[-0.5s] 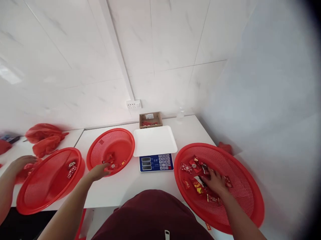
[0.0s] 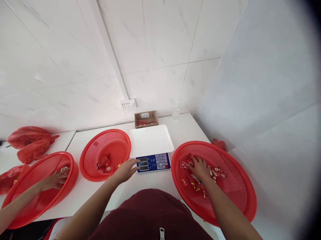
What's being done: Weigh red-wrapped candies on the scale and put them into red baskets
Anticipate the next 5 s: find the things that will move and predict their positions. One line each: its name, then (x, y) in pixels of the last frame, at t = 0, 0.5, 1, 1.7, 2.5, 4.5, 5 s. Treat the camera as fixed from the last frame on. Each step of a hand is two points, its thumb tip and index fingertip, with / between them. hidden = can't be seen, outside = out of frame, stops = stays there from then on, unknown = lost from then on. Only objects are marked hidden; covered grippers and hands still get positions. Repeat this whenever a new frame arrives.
bunch of red and yellow candy packets: (195, 184) (195, 184) (188, 183) (161, 141) (151, 143) stops
left hand: (138, 166)/(141, 162) (141, 172)/(144, 168) (132, 168)/(134, 159) (117, 172)/(126, 160) (118, 171)/(125, 160) (161, 155)/(160, 148) (145, 169)/(145, 162)
right hand: (188, 163)/(190, 157) (203, 164)/(201, 160) (190, 172)/(188, 169) (166, 135)/(169, 135) (160, 137)/(163, 134) unknown

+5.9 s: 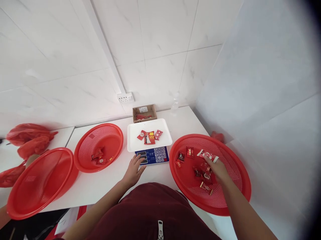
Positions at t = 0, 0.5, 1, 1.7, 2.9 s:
dark red wrapped candy: (198, 173) (198, 173) (198, 173) (204, 164) (145, 172)
left hand: (144, 166)/(144, 160) (144, 159)/(138, 141) (139, 155)/(131, 139) (143, 155)/(139, 142) (147, 178)/(145, 171)

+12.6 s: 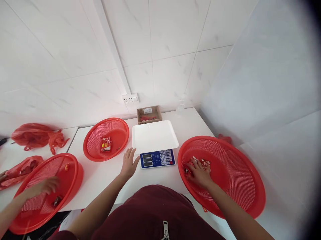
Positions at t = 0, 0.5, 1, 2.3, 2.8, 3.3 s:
red candy packet with gold print: (204, 161) (210, 165) (200, 164) (145, 139) stops
left hand: (139, 155)/(137, 148) (137, 161)/(137, 154) (142, 169)/(144, 164) (135, 158)/(136, 160) (134, 166)/(136, 167) (127, 170)/(129, 171)
right hand: (187, 172)/(185, 162) (207, 163)/(209, 161) (196, 163)/(196, 163) (191, 164)/(200, 158) (187, 175)/(186, 168) (189, 177)/(186, 170)

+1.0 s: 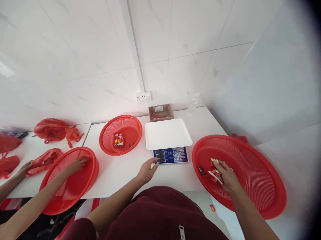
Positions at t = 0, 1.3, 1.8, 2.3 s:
red candy packet with gold print: (215, 162) (157, 136) stops
left hand: (157, 164)/(159, 160) (150, 154)/(151, 156) (150, 161)/(151, 162) (143, 165)/(144, 165)
right hand: (213, 161)/(212, 160) (205, 161)/(214, 156) (200, 172)/(198, 165) (201, 174)/(198, 168)

